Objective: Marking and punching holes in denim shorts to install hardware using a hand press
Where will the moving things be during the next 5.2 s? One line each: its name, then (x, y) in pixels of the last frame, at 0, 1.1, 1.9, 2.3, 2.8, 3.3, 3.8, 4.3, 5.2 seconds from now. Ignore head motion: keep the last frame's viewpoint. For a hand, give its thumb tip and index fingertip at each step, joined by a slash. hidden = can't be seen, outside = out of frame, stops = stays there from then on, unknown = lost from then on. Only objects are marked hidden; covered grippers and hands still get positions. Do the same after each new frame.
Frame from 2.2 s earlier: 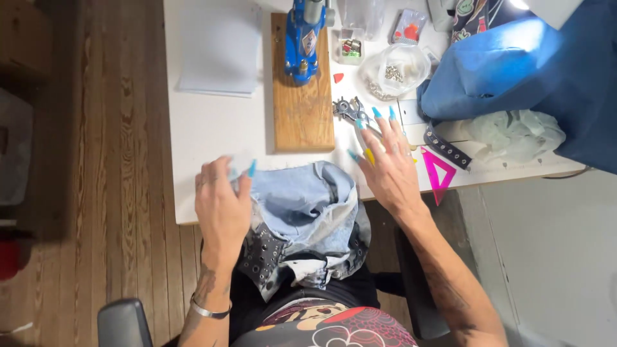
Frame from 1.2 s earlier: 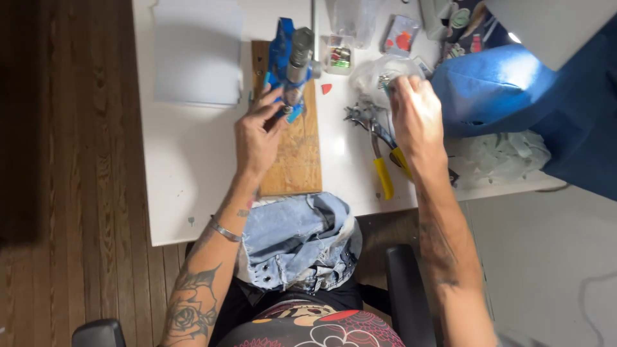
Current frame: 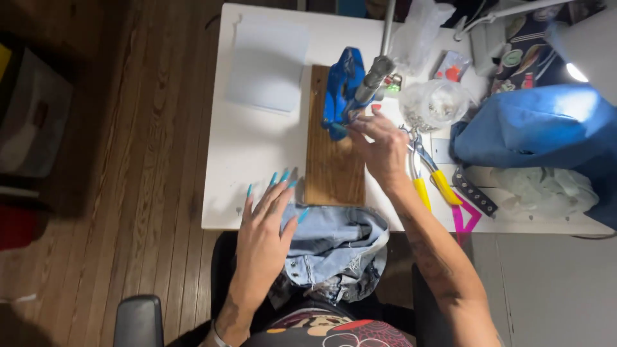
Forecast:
denim shorts with eyelets: (333, 249) (335, 267) (329, 206) (327, 198) (327, 204) (328, 208) (329, 203) (325, 213) (328, 215)
blue hand press on wooden base: (339, 114) (339, 114) (339, 114) (339, 114) (339, 114) (339, 114) (339, 114) (340, 111) (344, 100)
left hand: (297, 215)/(293, 185) (326, 241)/(321, 192) (323, 133)/(324, 136) (320, 118)/(320, 124) (317, 119)/(317, 124) (344, 126)/(345, 102) (343, 124)/(345, 114) (343, 128)/(346, 117) (342, 133)/(343, 118)
right hand: (347, 128)/(349, 123) (371, 222)/(370, 226) (365, 140)/(361, 155) (363, 118)/(362, 136) (357, 118)/(357, 134) (357, 118)/(350, 123) (412, 100)/(402, 87) unknown

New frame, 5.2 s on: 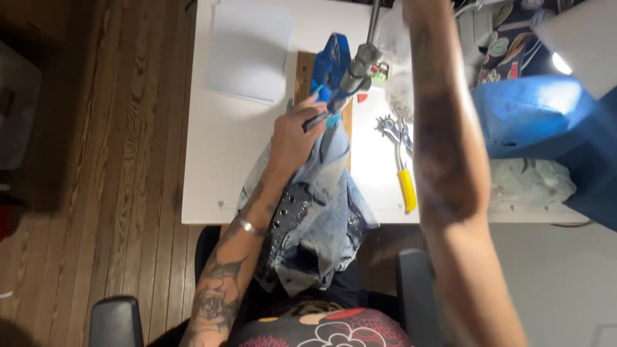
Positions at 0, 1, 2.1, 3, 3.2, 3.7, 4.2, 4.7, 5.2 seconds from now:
denim shorts with eyelets: (313, 204) (313, 191) (310, 185) (316, 195) (314, 197) (315, 199) (317, 200) (314, 196) (311, 197)
left hand: (326, 120)/(328, 103) (272, 98)/(279, 109) (266, 90)/(277, 107) (296, 145)/(293, 153) (296, 146)/(293, 155) (295, 147)/(292, 156) (296, 145)/(293, 154) (292, 144)/(290, 155) (291, 146)/(288, 157)
right hand: (430, 58)/(417, 56) (355, 98)/(348, 111) (344, 104)/(339, 116) (430, 95)/(432, 92) (428, 87)/(428, 92) (431, 88)/(431, 87) (424, 86)/(421, 80) (355, 117)/(364, 106) (333, 110)/(336, 110)

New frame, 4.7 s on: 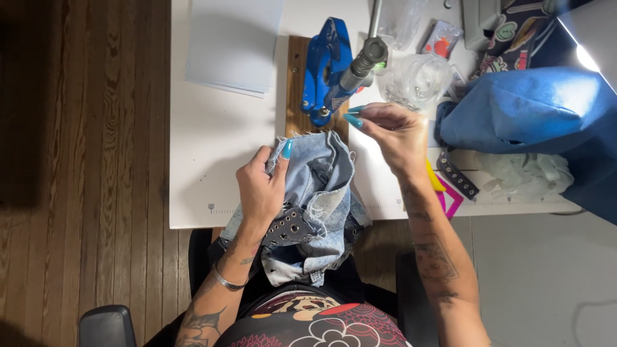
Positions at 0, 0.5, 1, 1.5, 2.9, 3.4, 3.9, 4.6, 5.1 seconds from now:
denim shorts with eyelets: (308, 208) (306, 208) (306, 207) (310, 198) (310, 196) (310, 194) (311, 195) (309, 192) (309, 213)
blue hand press on wooden base: (323, 89) (323, 89) (323, 89) (323, 89) (323, 89) (317, 86) (304, 80) (317, 86) (317, 86)
left hand: (284, 153)/(281, 164) (282, 155)/(280, 166) (294, 153)/(288, 154) (293, 110)/(293, 125) (292, 108)/(288, 122) (293, 109)/(289, 125) (284, 106)/(287, 118) (291, 106)/(290, 124) (285, 157)/(287, 166)
right hand: (351, 122)/(361, 110) (327, 114)/(330, 114) (348, 125)/(356, 106) (359, 118)/(354, 126) (363, 95)/(379, 74) unknown

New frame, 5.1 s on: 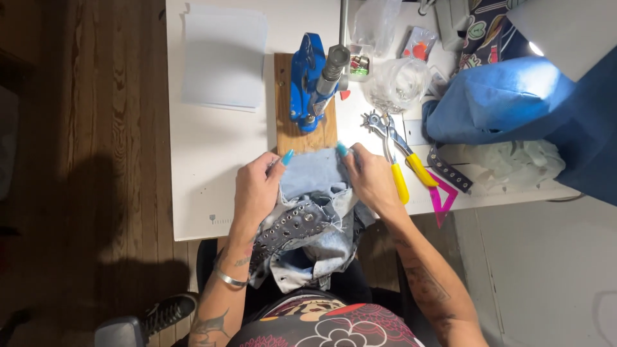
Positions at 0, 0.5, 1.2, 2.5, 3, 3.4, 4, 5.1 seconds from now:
denim shorts with eyelets: (310, 217) (310, 216) (308, 219) (305, 213) (298, 212) stops
left hand: (281, 161)/(283, 170) (279, 168)/(279, 175) (278, 166)/(279, 174) (257, 170)/(255, 163) (120, 169)/(104, 160) (118, 71)/(116, 69) (98, 135)/(87, 129) (275, 197)/(281, 188)
right hand: (348, 154)/(350, 161) (399, 90)/(405, 96) (394, 82)/(397, 81) (470, 189)/(467, 183) (431, 179)/(430, 166) (535, 239)/(578, 226) (507, 220)/(529, 196) (310, 120)/(319, 102)

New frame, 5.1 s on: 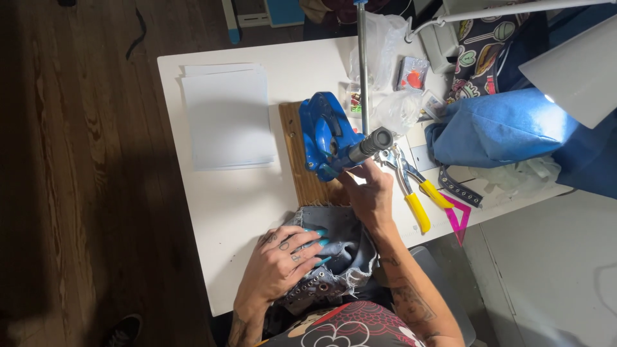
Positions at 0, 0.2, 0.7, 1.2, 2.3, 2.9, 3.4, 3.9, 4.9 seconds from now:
denim shorts with eyelets: (328, 255) (328, 255) (328, 255) (328, 255) (323, 253) (333, 256) (329, 239) stops
blue hand press on wooden base: (323, 145) (323, 145) (323, 145) (323, 145) (323, 145) (323, 145) (323, 145) (323, 145) (318, 124)
left hand: (317, 259)/(320, 247) (318, 257)/(320, 247) (317, 262)/(318, 243) (288, 244)/(286, 231) (320, 227)/(293, 206) (335, 231)/(326, 216) (303, 178)/(303, 186) (297, 171)/(299, 176) (302, 170)/(302, 180)
right hand: (334, 173)/(342, 157) (337, 174)/(342, 162) (496, 182)/(502, 176) (519, 216)/(524, 210) (517, 213)/(515, 212) (372, 212)/(366, 210) (363, 155)/(361, 157) (357, 156)/(357, 159) (499, 27)/(514, 19)

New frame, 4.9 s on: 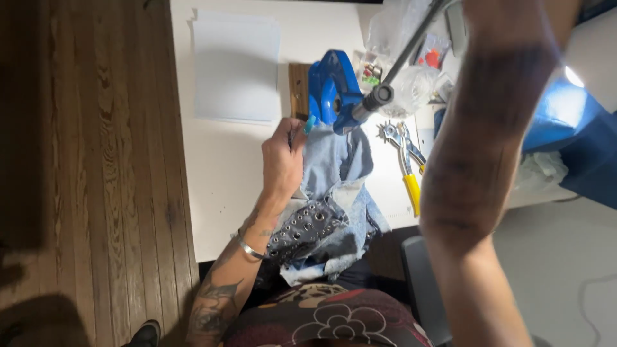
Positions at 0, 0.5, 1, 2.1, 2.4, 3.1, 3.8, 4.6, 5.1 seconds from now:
denim shorts with eyelets: (323, 204) (330, 198) (335, 214) (354, 295) outside (311, 243) (319, 233) (325, 235) (323, 228)
blue hand press on wooden base: (330, 98) (341, 91) hidden (326, 113) stops
left hand: (307, 128)/(305, 139) (303, 126)/(303, 136) (306, 126)/(305, 139) (270, 267)/(253, 250) outside/(208, 320) (234, 210)/(237, 219) (312, 204)/(286, 179) (301, 197)/(293, 195) (299, 192)/(294, 194)
right hand: (533, 15)/(550, 7) (479, 239)/(481, 235) unknown

